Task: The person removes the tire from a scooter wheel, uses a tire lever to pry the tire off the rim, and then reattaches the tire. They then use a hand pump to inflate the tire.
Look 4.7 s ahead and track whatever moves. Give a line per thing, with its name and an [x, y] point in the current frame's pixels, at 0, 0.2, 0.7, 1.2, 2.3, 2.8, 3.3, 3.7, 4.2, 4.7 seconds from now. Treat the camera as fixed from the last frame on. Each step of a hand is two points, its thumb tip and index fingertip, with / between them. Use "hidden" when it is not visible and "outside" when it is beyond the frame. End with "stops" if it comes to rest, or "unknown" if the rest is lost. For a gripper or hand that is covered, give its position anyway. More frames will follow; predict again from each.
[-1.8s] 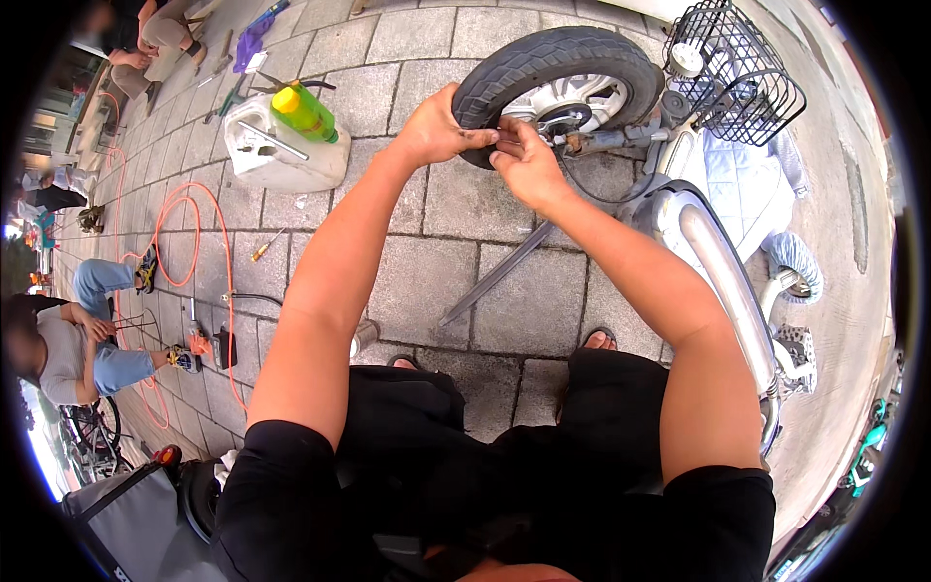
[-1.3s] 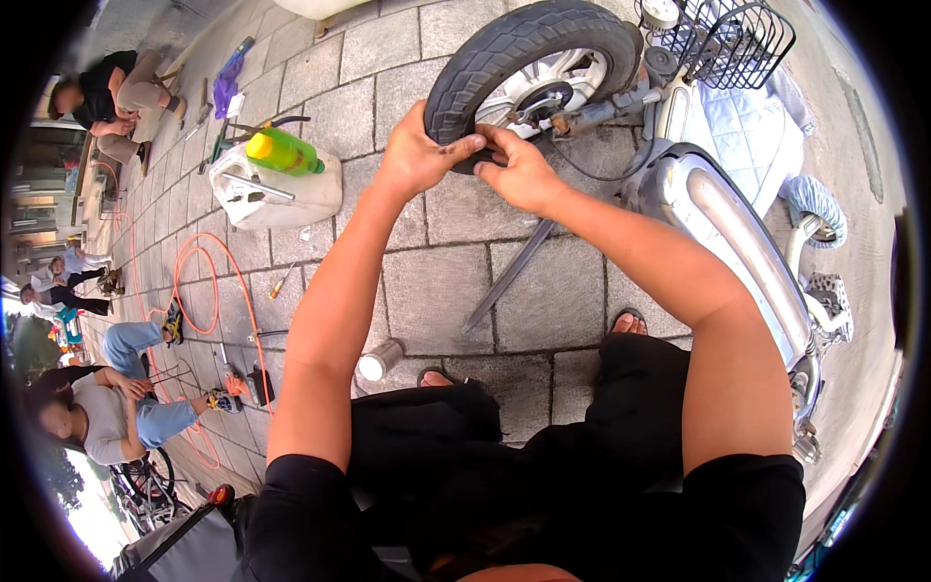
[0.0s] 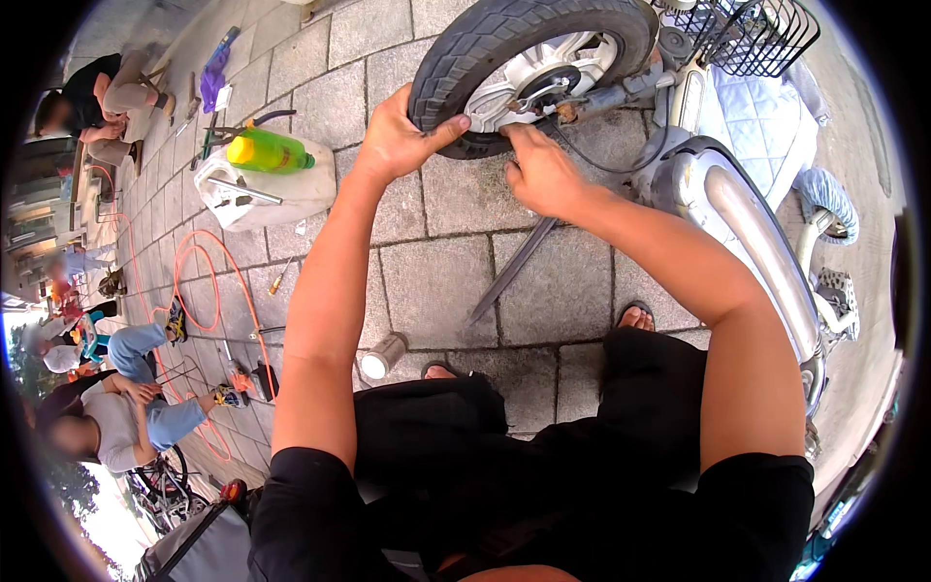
scooter wheel with black tire: [534, 73] [536, 73] [540, 75] [535, 68] [520, 71] [522, 72] [530, 76] [526, 56] [521, 58] [528, 62]
left hand: [468, 125]/[442, 100] [469, 128]/[441, 100] [472, 132]/[443, 106] [467, 130]/[450, 96] [490, 128]/[446, 78] [478, 133]/[460, 100] [486, 89]/[481, 74] [510, 88]/[452, 55] [491, 77]/[462, 54] [481, 118]/[434, 91]
right hand: [513, 164]/[506, 126] [508, 165]/[493, 135] [512, 158]/[495, 134] [505, 178]/[502, 158] [490, 69]/[477, 40] [509, 55]/[486, 24] [601, 15]/outside [581, 28]/outside [535, 32]/outside [542, 34]/outside

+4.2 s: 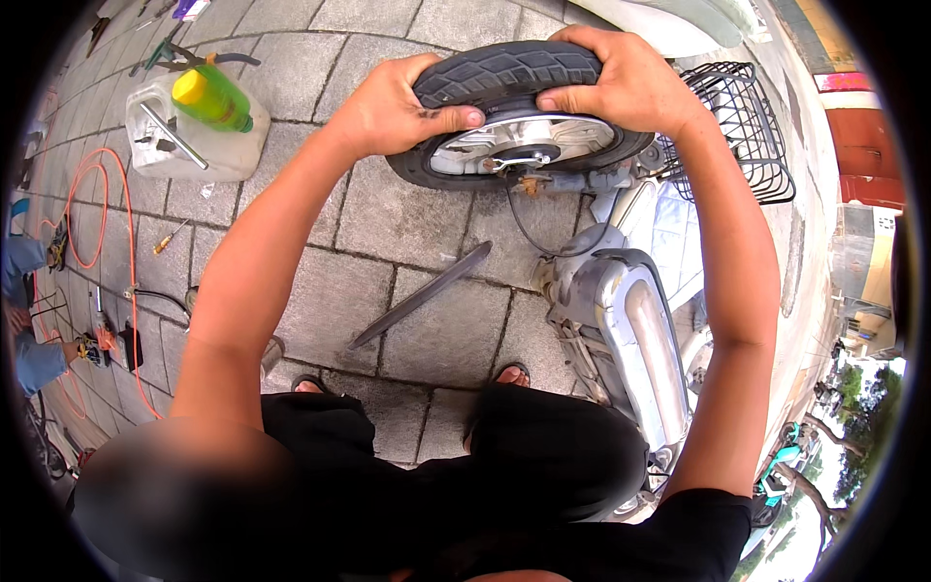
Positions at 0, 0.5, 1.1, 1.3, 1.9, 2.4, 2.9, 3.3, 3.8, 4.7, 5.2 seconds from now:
scooter wheel with black tire: [521, 122] [522, 126] [533, 125] [534, 131] [533, 137] [538, 131] [536, 129] [508, 142] [521, 129] [506, 141] [532, 136]
left hand: [485, 128]/[462, 86] [446, 157]/[411, 107] [506, 134]/[497, 80] [498, 129]/[490, 81] [462, 131]/[412, 67] [466, 133]/[445, 76] [475, 142]/[465, 76] [446, 145]/[406, 99] [478, 136]/[467, 83] [462, 144]/[439, 84] [493, 133]/[483, 87]
right hand: [553, 108]/[557, 53] [556, 111]/[552, 51] [606, 122]/[621, 53] [565, 115]/[564, 68] [556, 117]/[568, 78] [591, 126]/[597, 66] [543, 112]/[548, 69] [505, 115]/[514, 82] [584, 118]/[582, 52] [524, 114]/[525, 72] [597, 116]/[594, 51]

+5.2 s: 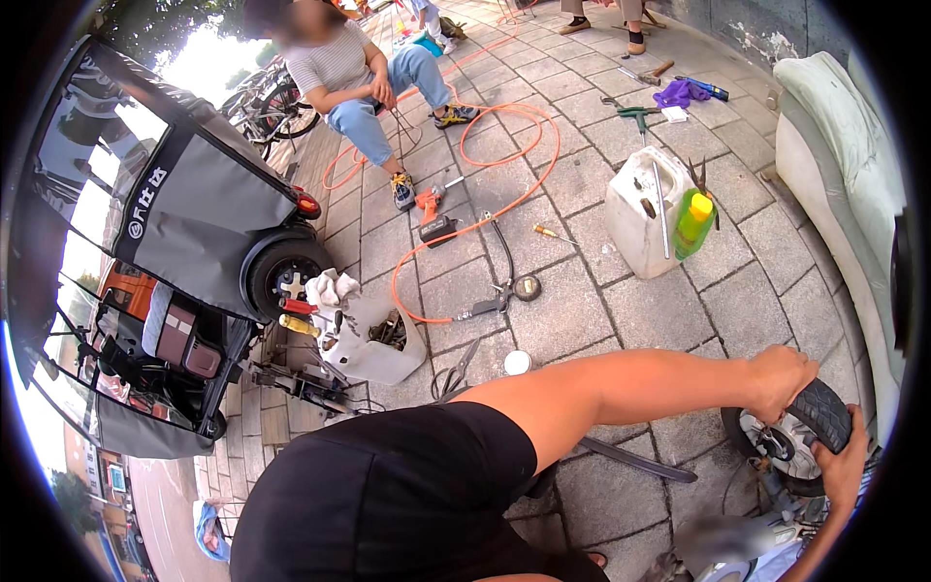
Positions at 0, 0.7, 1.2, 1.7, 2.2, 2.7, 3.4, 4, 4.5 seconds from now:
left hand: [776, 413]/[796, 380] [772, 418]/[783, 391] [749, 409]/[768, 364] [769, 419]/[790, 379] [766, 418]/[787, 383] [777, 420]/[794, 395] [783, 403]/[808, 355] [780, 407]/[805, 359] [766, 399]/[788, 353]
right hand: [822, 451]/[853, 405] [813, 419]/[839, 381] [804, 417]/[823, 386] [816, 455]/[848, 401] [815, 442]/[839, 400] [806, 436]/[832, 410] [806, 435]/[830, 421] [807, 436]/[826, 419] [653, 493]/[661, 498]

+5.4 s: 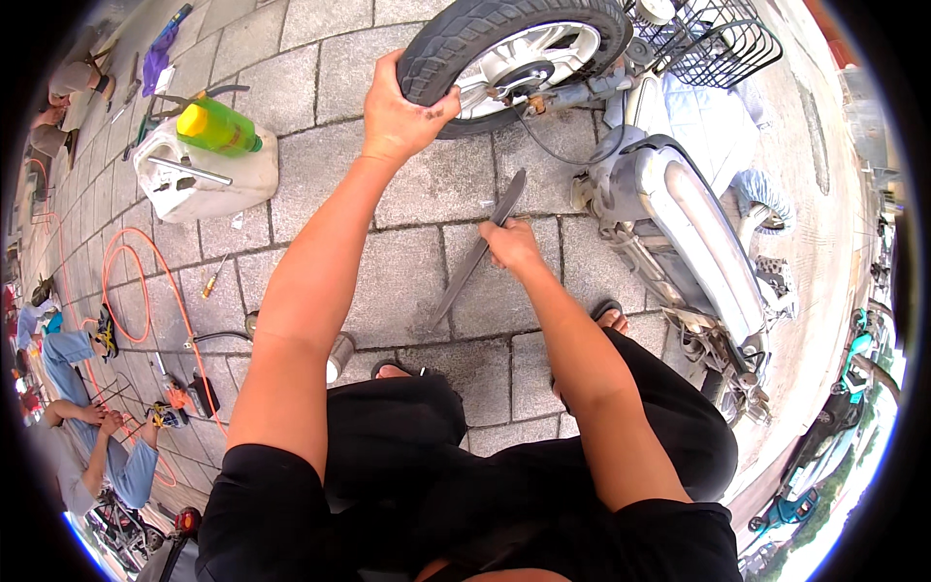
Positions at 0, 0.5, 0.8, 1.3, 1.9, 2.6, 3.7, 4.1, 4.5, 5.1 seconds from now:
scooter wheel with black tire: [515, 61] [519, 60] [516, 59] [510, 58] [501, 58] [491, 62] [521, 59] [525, 54] [521, 54] [515, 56]
long flat metal tire lever: [482, 244] [510, 282] [496, 319] [505, 181] [498, 145] [490, 146] [500, 165] [527, 189] [494, 131] [526, 130]
left hand: [458, 92]/[409, 54] [460, 93]/[416, 55] [455, 93]/[409, 53] [445, 91]/[398, 54] [439, 92]/[398, 58] [441, 93]/[399, 62] [458, 74]/[416, 26] [461, 75]/[416, 27] [454, 74]/[410, 23] [450, 82]/[408, 26]
right hand: [480, 227]/[482, 238] [530, 247]/[498, 272] [483, 323]/[486, 322] [509, 209]/[520, 210] [501, 165]/[505, 159] [480, 161]/[493, 165] [481, 183]/[488, 199] [504, 180]/[506, 195] [468, 129]/[467, 150] [490, 130]/[489, 150]

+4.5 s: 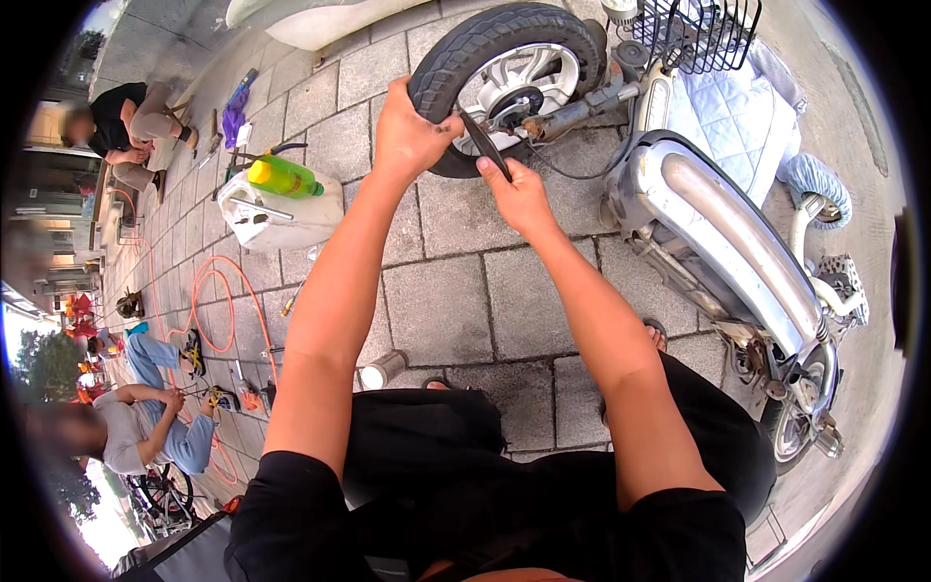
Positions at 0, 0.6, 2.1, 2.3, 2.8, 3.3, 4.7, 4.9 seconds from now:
scooter wheel with black tire: [509, 87] [504, 90] [514, 79] [505, 109] [487, 112] [462, 116] stops
long flat metal tire lever: [496, 160] [506, 154] hidden hidden [541, 331] stops
white plastic jug tool caddy with green bottle: [281, 208] [281, 208] [281, 208] [281, 208] [281, 208] [276, 209] [247, 275] [252, 267]
left hand: [454, 117]/[412, 81] [451, 125]/[410, 85] [498, 93]/[474, 66] [464, 100]/[430, 57] [353, 254]/[343, 255] [354, 187]/[332, 156] [292, 238]/[274, 226] [307, 250]/[299, 235]
right hand: [481, 162]/[490, 182] [488, 159]/[500, 178] [507, 50]/[472, 31] [513, 42]/[481, 23] [495, 56]/[457, 36] [490, 77]/[462, 53] stops

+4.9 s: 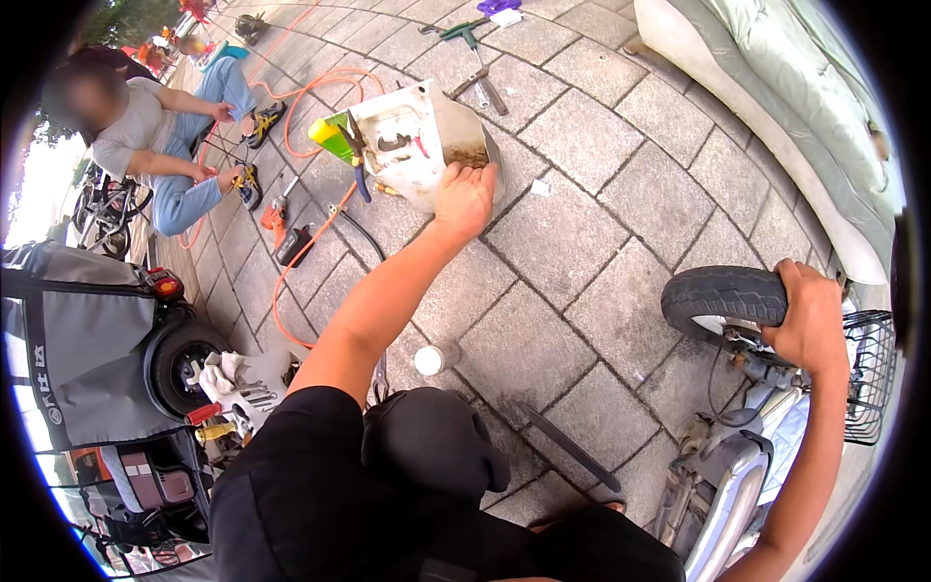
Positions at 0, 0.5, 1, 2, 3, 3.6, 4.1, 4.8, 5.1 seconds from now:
scooter wheel with black tire: [733, 308] [732, 315] [731, 314] [744, 317] [740, 326] [733, 312] [736, 315] [729, 310] [729, 308]
white plastic jug tool caddy with green bottle: [425, 147] [464, 196] [464, 196] [464, 196] [460, 192] [403, 231] [384, 215] stops
left hand: [483, 188]/[490, 168] [426, 277]/[442, 252] [417, 232]/[426, 209] [343, 312]/[333, 305] [410, 188]/[396, 157] [355, 269]/[344, 254] [466, 314]/[457, 309] [514, 118]/[494, 130] [508, 114]/[485, 123]
right hand: [775, 320]/[786, 284] [784, 319]/[788, 269] [786, 319]/[789, 271] [798, 297]/[799, 249] [774, 313]/[788, 290] [778, 317]/[784, 277] [777, 321]/[784, 278] [778, 343]/[783, 285] [777, 347]/[781, 288]

